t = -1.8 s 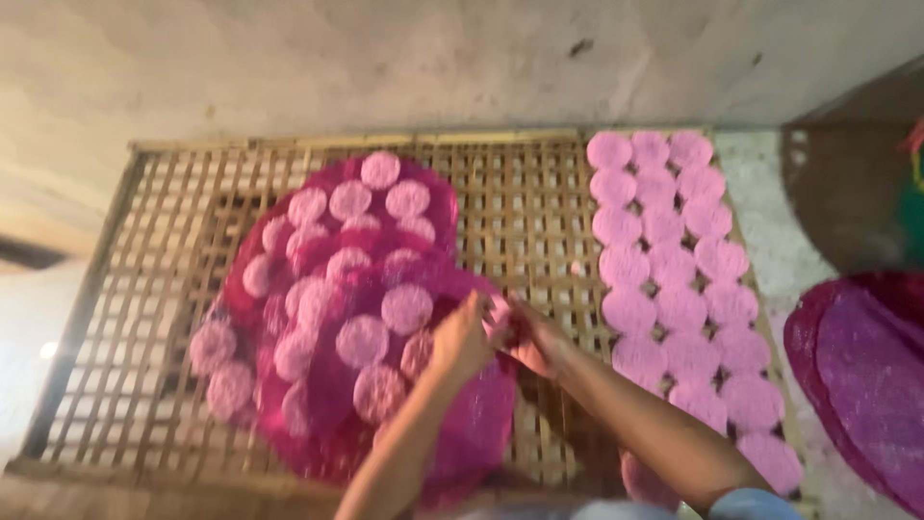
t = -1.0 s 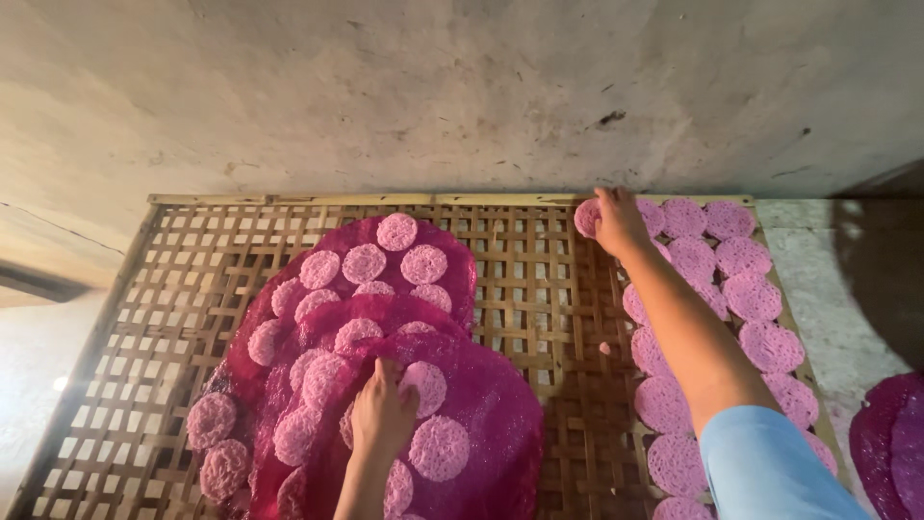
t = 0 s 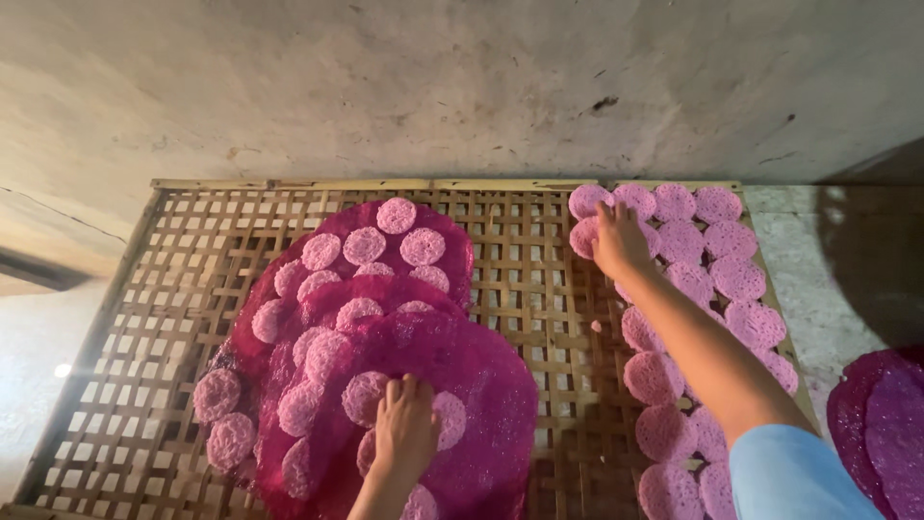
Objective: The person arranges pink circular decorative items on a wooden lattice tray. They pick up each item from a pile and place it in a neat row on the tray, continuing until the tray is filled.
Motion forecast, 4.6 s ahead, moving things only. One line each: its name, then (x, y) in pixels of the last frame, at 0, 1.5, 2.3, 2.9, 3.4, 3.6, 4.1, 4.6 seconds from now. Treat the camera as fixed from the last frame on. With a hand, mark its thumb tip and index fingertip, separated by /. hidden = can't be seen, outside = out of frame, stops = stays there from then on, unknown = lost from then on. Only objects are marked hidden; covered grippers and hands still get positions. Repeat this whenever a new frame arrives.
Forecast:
pink round disc: (442, 419) (590, 258) stops
pink round disc: (367, 399) (522, 362) (577, 317) (592, 289) stops
pink round disc: (393, 452) (393, 452) (392, 441) (487, 412) (588, 335) (590, 337) (596, 322) (596, 322)
pink round disc: (414, 504) (414, 504) (414, 504) (414, 504) (414, 504) (411, 496) (555, 424) hidden
magenta mesh sheet: (426, 422) (442, 436) (427, 434) (427, 434) (427, 434) (427, 434) (427, 434) (435, 431)
left hand: (433, 412)/(426, 387) (497, 395)/(477, 377) (384, 444)/(362, 437) (497, 435)/(487, 424) (399, 511)/(382, 485) (400, 509)/(385, 484) (511, 515)/(494, 488) outside/(493, 492)
right hand: (592, 237)/(596, 204) (534, 353)/(522, 358) (584, 333)/(590, 314) (526, 407)/(500, 426) (595, 363)/(600, 341) (587, 377)/(597, 352) (557, 447)/(558, 420) (573, 418)/(572, 393)

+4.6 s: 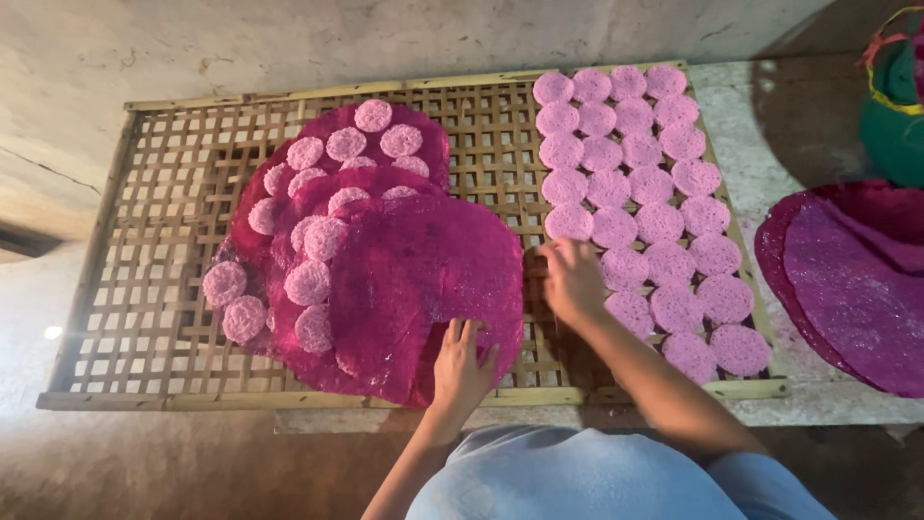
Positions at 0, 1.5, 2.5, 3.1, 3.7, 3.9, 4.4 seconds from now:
pink round disc: hidden (454, 263) (525, 303) (519, 294) stops
pink round disc: hidden (413, 247) (362, 257) (504, 363) (518, 351) (551, 333) (551, 333)
pink round disc: hidden hidden (354, 305) (354, 305) (356, 316) (373, 313) (533, 196)
magenta mesh sheet: (426, 296) (849, 272) stops
left hand: (495, 344)/(483, 322) (443, 264)/(429, 236) (362, 257)/(351, 233) (428, 330)/(428, 290) (359, 315)/(353, 303) (377, 325)/(378, 312) (369, 253)/(352, 225)
right hand: (548, 264)/(546, 240) (779, 243)/(798, 228) (539, 302)/(547, 278) (518, 361)/(523, 346) (534, 359)/(539, 325) (504, 353)/(512, 325) (542, 201)/(538, 201)

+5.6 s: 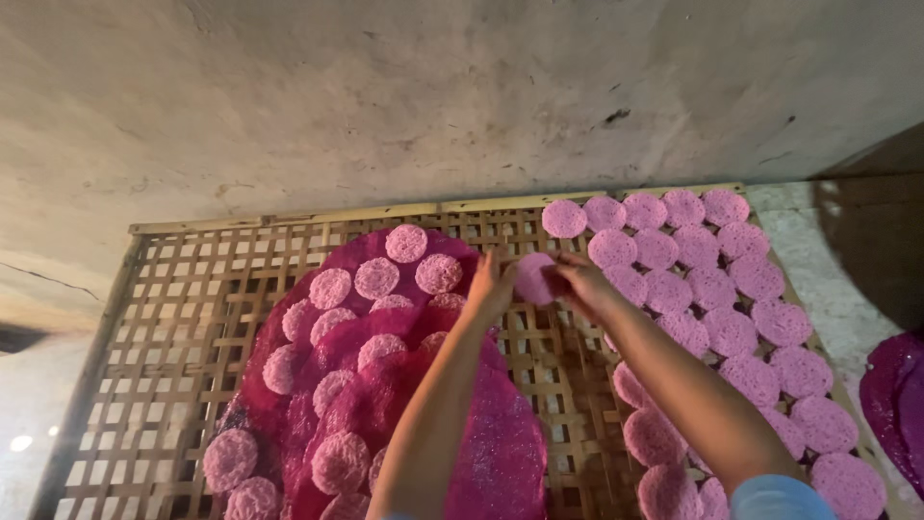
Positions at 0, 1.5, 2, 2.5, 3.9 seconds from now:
pink round disc: hidden (387, 474) (529, 353) (573, 300) (546, 294)
pink round disc: (341, 462) (341, 462) (341, 462) (351, 452) (551, 333)
pink round disc: outside outside outside outside (483, 460)
magenta mesh sheet: (433, 433) (403, 476) stops
left hand: (520, 272)/(507, 254) (373, 488)/(359, 456) (358, 468)/(319, 448) (339, 467)/(317, 454) outside/(462, 481)
right hand: (547, 264)/(537, 257) (426, 446)/(421, 439) (535, 354)/(534, 338) (574, 306)/(571, 274) (504, 447)/(497, 438)

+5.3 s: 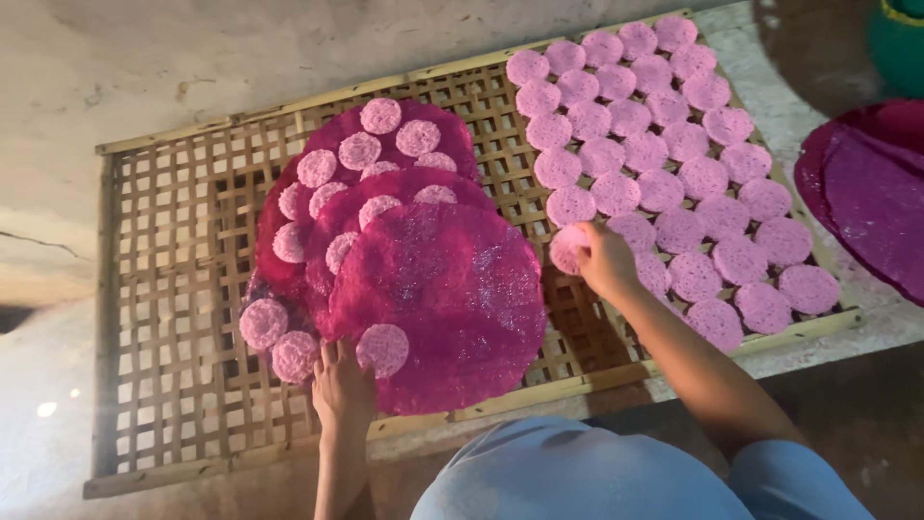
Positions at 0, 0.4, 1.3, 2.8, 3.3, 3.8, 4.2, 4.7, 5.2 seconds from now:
pink round disc: (572, 250) (578, 246) (601, 230) stops
pink round disc: (381, 350) (399, 347) (614, 273) stops
pink round disc: hidden hidden hidden (478, 281) (478, 281) (478, 281) (451, 294) (335, 306) (416, 299)
pink round disc: hidden hidden hidden (400, 202) (400, 202) (400, 202) (379, 219) (337, 236) (337, 236)
pink round disc: hidden hidden hidden (453, 192) (453, 192) (453, 192) (431, 206) (389, 222) (389, 222)
pink round disc: hidden hidden hidden (431, 238) (431, 238) (431, 238) (413, 252) (370, 271) (370, 271)
pink round disc: hidden hidden hidden (366, 238) (366, 238) (366, 238) (347, 257) (303, 276) (303, 276)
pink round disc: hidden hidden hidden (428, 287) (428, 287) (428, 287) (413, 303) (367, 322) (367, 322)
pink round disc: hidden hidden hidden (375, 286) (375, 286) (375, 286) (362, 305) (314, 324) (314, 324)
pink round disc: hidden hidden hidden hidden (396, 338) (396, 338) (384, 355) (329, 374) (329, 374)
magenta mesh sheet: (437, 306) (437, 306) (448, 298) (884, 170) stops
magenta mesh sheet: hidden hidden hidden (428, 257) (428, 257) (428, 257) (411, 276) (317, 289) (317, 289)
magenta mesh sheets with pink discs: (341, 202) (341, 202) (341, 202) (341, 202) (341, 202) (341, 210) (331, 207) (252, 246) (252, 246)
left hand: (369, 364)/(348, 334) (391, 357)/(370, 338) (565, 325)/(553, 294) (421, 309)/(395, 301) (296, 217)/(254, 211) (281, 221)/(266, 220) (252, 234)/(254, 229) (173, 258)/(134, 250) (404, 299)/(399, 288)
right hand: (575, 252)/(576, 228) (571, 258)/(581, 222) (625, 274)/(628, 243) outside (462, 305)/(457, 298) (474, 318)/(469, 314) (412, 331)/(405, 326) (416, 333)/(409, 330) (475, 354)/(467, 350)

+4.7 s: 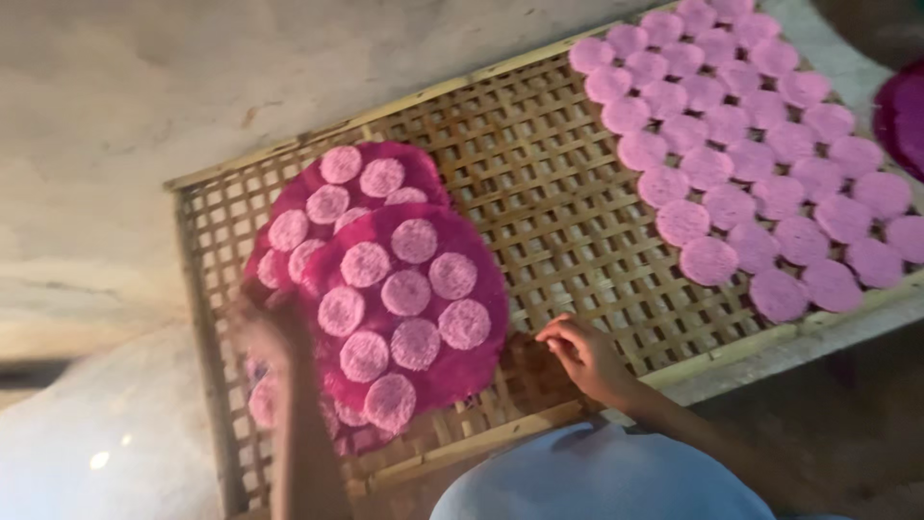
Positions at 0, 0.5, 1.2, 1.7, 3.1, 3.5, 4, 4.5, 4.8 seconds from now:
pink round disc: (463, 324) (544, 308) (665, 285) (773, 291) hidden hidden hidden hidden hidden
pink round disc: (365, 264) (365, 264) (365, 264) (365, 264) (558, 72) stops
pink round disc: (414, 240) (414, 240) (414, 240) (414, 240) (414, 240) (480, 262) (570, 116) (582, 93) (582, 101)
pink round disc: (406, 292) (406, 292) (406, 292) (406, 292) (406, 292) (406, 292) (435, 291) (522, 290) (561, 192)
magenta mesh sheet: (404, 308) (404, 308) (496, 305) (503, 309) stops
left hand: (279, 294)/(244, 290) (516, 309)/(507, 300) (650, 292)/(639, 285) (717, 284)/(712, 268) (476, 267)/(445, 247) (478, 256)/(464, 256) (545, 255)/(519, 232) (524, 289)/(519, 282) (592, 195)/(558, 181)
right hand: (549, 341)/(542, 339) (610, 355)/(602, 353) (680, 304)/(661, 298) (769, 288)/(767, 268) (569, 63)/(563, 47) (543, 106)/(532, 98) (586, 97)/(581, 94) (594, 90)/(594, 58) (565, 192)/(551, 197)

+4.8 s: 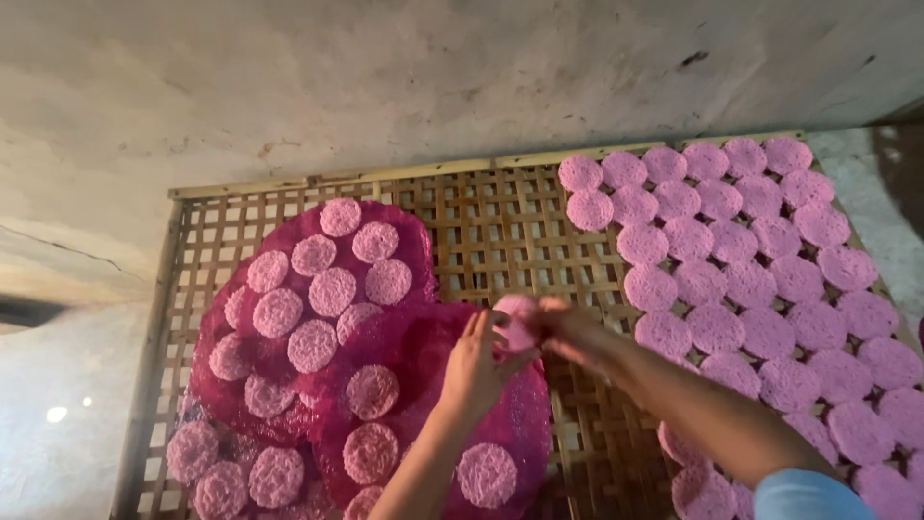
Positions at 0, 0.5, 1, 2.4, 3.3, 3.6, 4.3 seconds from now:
pink round disc: (515, 321) (589, 251) stops
pink round disc: (372, 391) (372, 391) (385, 383) (548, 314) (596, 285) stops
pink round disc: (487, 475) (487, 475) (487, 475) (478, 486) (569, 348) (595, 329) (606, 327)
pink round disc: (426, 465) (426, 465) (426, 465) (426, 465) (426, 465) (422, 468) (570, 404)
left hand: (535, 345)/(508, 315) (363, 408)/(335, 393) (389, 397)/(368, 379) (481, 487)/(476, 456) (436, 454)/(435, 417) (411, 462)/(414, 438) (388, 454)/(382, 423)
right hand: (527, 316)/(516, 311) (598, 248)/(596, 226) (444, 399)/(437, 382) (557, 311)/(561, 301) (585, 355)/(585, 349) (606, 328)/(616, 321) (573, 403)/(579, 382)

